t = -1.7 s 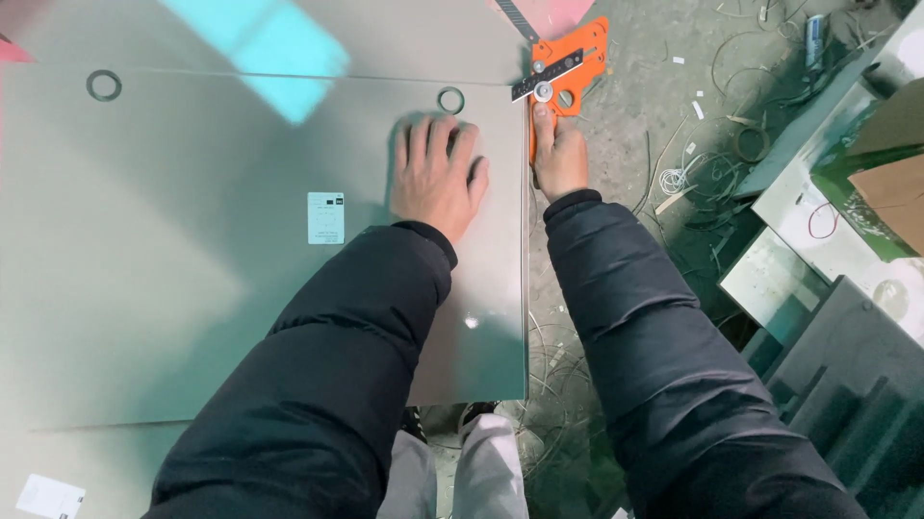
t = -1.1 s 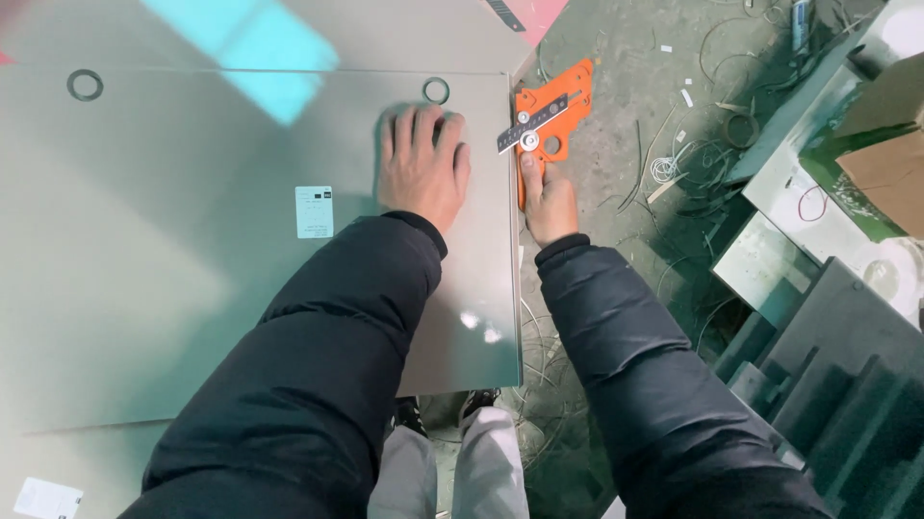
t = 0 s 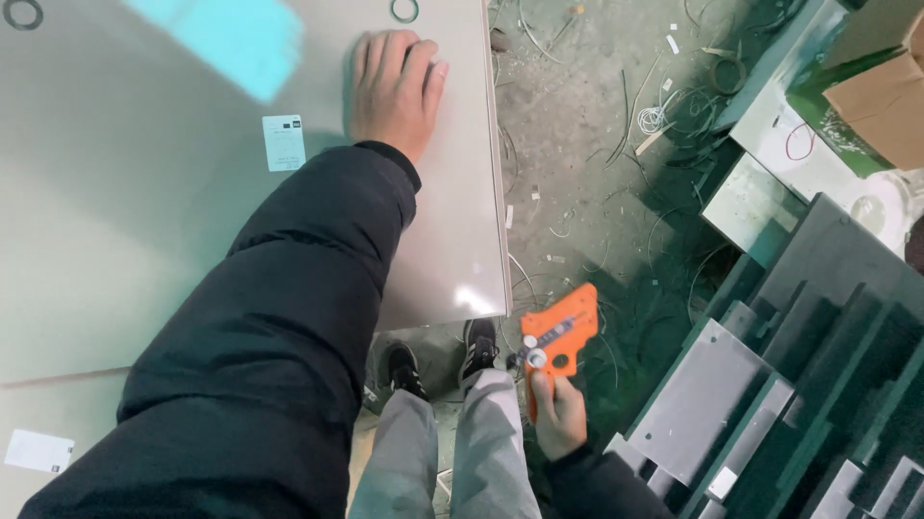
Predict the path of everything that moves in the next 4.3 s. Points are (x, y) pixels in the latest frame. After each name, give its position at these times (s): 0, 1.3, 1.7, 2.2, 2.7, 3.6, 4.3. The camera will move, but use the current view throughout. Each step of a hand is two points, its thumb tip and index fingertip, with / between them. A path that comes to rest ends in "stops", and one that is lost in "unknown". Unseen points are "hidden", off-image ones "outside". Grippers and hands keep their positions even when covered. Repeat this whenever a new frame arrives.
orange edge trimmer with blade: (553, 340) (502, 267) (545, 211) (419, 219) (333, 237) (372, 228) (342, 230)
left hand: (439, 65)/(432, 61) (489, 281)/(468, 242) (532, 242)/(504, 204) (420, 252)/(404, 209) (341, 275)/(325, 231) (375, 267)/(364, 239) (358, 310)/(338, 253)
right hand: (541, 370)/(544, 400) (520, 247)/(532, 219) (537, 154)/(543, 144) (430, 168)/(469, 121) (330, 204)/(391, 177) (379, 213)/(421, 196) (344, 223)/(407, 266)

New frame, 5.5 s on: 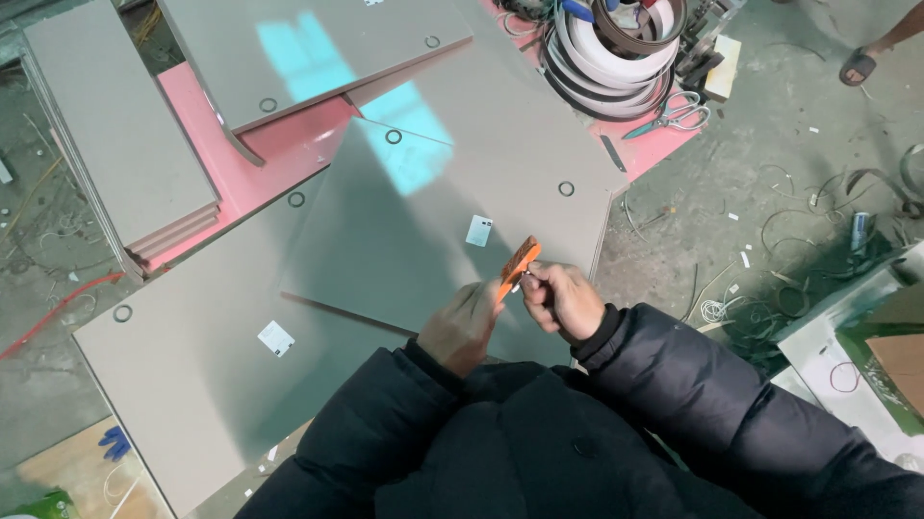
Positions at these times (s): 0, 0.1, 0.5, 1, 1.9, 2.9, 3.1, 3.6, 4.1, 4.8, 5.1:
orange edge trimmer with blade: (517, 267) (517, 268) (508, 289) (505, 277) (513, 279) (511, 291) (518, 290) (534, 270) (524, 271) (509, 285) (497, 290)
left hand: (506, 308)/(505, 280) (505, 307)/(502, 280) (479, 275)/(481, 256) (496, 259)/(492, 248) (507, 263)/(495, 241) (510, 265)/(521, 264) (518, 265)/(528, 266) (539, 260)/(536, 248) (547, 257)/(509, 257) (520, 236)/(511, 196) (493, 238)/(500, 212)
right hand: (533, 265)/(533, 288) (532, 265)/(533, 288) (513, 300)/(503, 297) (492, 289)/(484, 299) (498, 288)/(489, 290) (502, 292)/(490, 298) (509, 291)/(495, 298) (521, 279)/(506, 290) (510, 279)/(497, 290) (499, 286)/(490, 300) (491, 295)/(486, 307)

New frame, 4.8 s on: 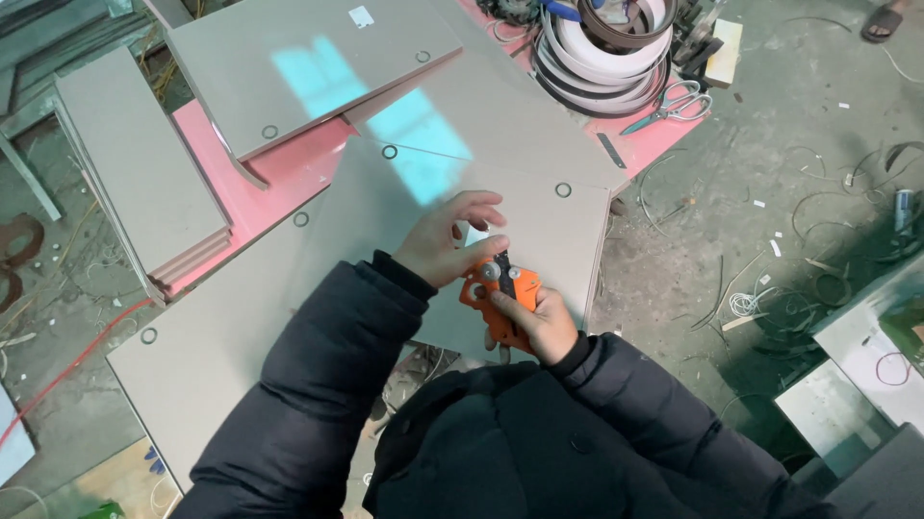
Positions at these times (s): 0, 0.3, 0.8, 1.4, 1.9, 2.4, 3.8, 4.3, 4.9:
orange edge trimmer with blade: (501, 293) (492, 298) (490, 301) (494, 302) (499, 298) (498, 298) (515, 281) (423, 270) (343, 270)
left hand: (507, 244)/(498, 205) (486, 247)/(491, 220) (482, 244)/(485, 221) (480, 242)/(476, 227) (497, 291)/(477, 273) (495, 285)/(487, 275) (509, 266)/(503, 261) (425, 251)/(415, 246) (333, 245)/(328, 243)
right hand: (492, 294)/(484, 308) (485, 303)/(483, 315) (494, 301)/(488, 303) (503, 297)/(501, 299) (488, 296)/(489, 300) (488, 298)/(487, 302) (512, 277)/(505, 277) (414, 263)/(416, 274) (353, 269)/(353, 275)

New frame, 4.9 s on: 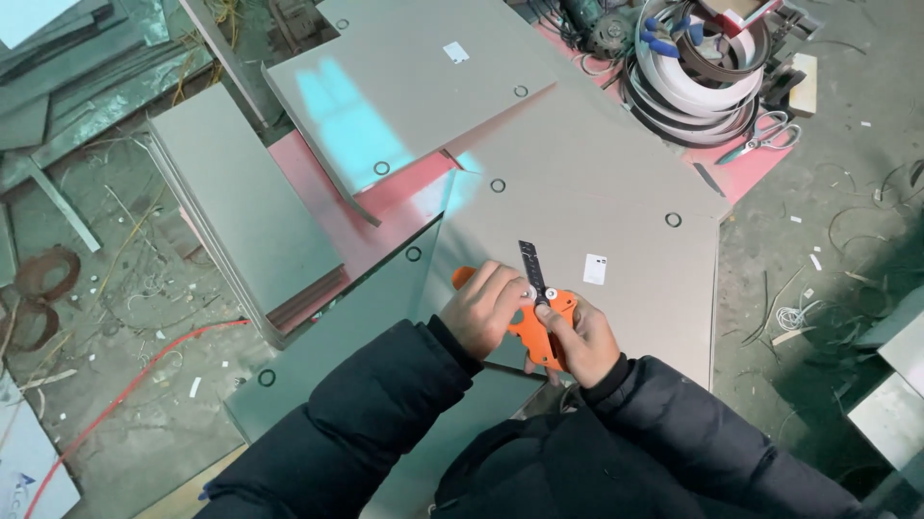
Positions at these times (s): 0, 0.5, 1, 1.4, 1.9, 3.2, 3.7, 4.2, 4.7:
orange edge trimmer with blade: (534, 313) (512, 294) (459, 300) (438, 298) (440, 293) (469, 324) (530, 309) (606, 319) (740, 344)
left hand: (533, 290)/(525, 287) (519, 286)/(515, 277) (470, 292)/(459, 285) (444, 293)/(437, 285) (453, 285)/(434, 294) (477, 309)/(471, 304) (548, 303)/(526, 288) (614, 302)/(606, 304) (754, 347)/(730, 305)
right hand: (543, 312)/(532, 316) (518, 300)/(509, 300) (464, 304)/(461, 311) (442, 302)/(441, 315) (453, 296)/(447, 304) (466, 327)/(460, 329) (528, 309)/(517, 305) (596, 317)/(590, 313) (746, 344)/(730, 344)

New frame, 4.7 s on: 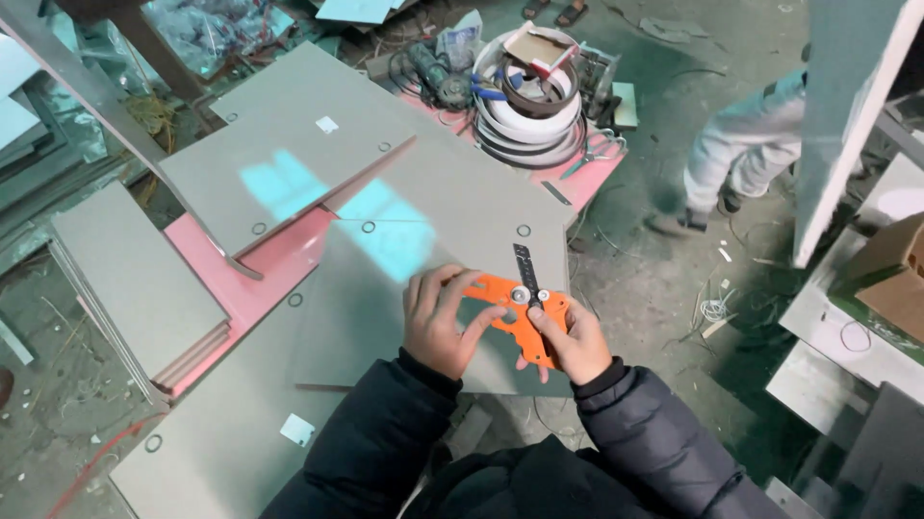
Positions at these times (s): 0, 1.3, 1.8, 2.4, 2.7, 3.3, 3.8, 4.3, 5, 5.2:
orange edge trimmer with blade: (525, 313) (589, 249) (579, 216) (581, 221) (583, 226) (584, 223) (583, 222) (583, 222) (586, 226) (581, 218)
left hand: (509, 308)/(480, 276) (579, 303)/(577, 299) (514, 251)/(498, 228) (517, 243)/(500, 226) (520, 246)/(516, 228) (554, 253)/(551, 225) stops
right hand: (526, 311)/(522, 316) (575, 268)/(572, 281) (569, 230)/(574, 244) (571, 234)/(570, 249) (573, 243)/(573, 259) (571, 240)/(574, 259) (570, 239)/(572, 257) (570, 238)/(571, 255) (571, 244)/(572, 263) (569, 235)/(570, 254)

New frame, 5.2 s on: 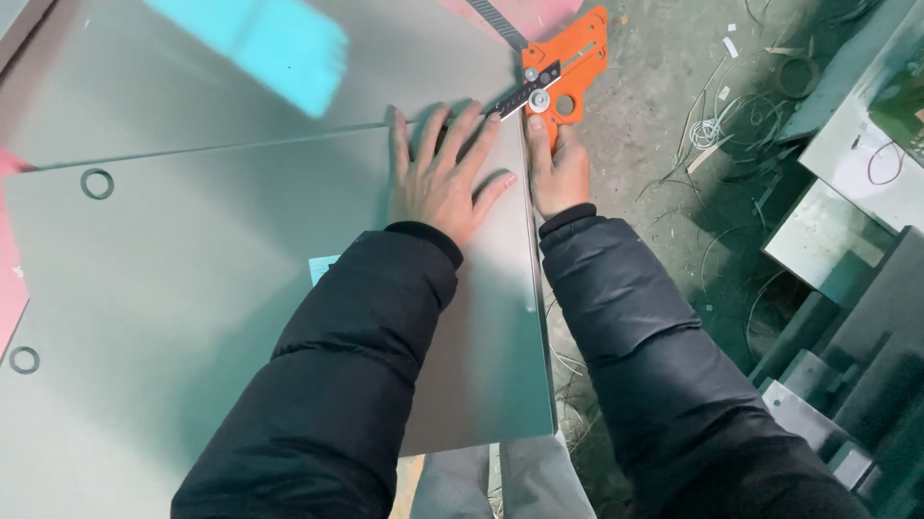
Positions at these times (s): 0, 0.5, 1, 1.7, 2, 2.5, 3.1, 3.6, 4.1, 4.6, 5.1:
orange edge trimmer with blade: (557, 76) (559, 86) (560, 100) (562, 106) (564, 87) (563, 94) (561, 98) (562, 98) (566, 104) (567, 71) (554, 76)
left hand: (513, 174)/(499, 119) (503, 170)/(498, 131) (507, 172)/(499, 150) (502, 165)/(499, 151) (489, 150)/(482, 121) (494, 156)/(498, 133) (490, 157)/(497, 142) (491, 152)/(495, 145) (493, 151)/(494, 152) (484, 232)/(456, 188) (480, 243)/(446, 191)
right hand: (536, 120)/(538, 149) (534, 131)/(538, 159) (532, 148)/(537, 173) (542, 149)/(543, 181) (544, 134)/(547, 168) (542, 143)/(540, 164) (536, 151)/(538, 169) (538, 150)/(546, 179) (540, 157)/(548, 185) (544, 121)/(547, 151) (530, 127)/(533, 153)

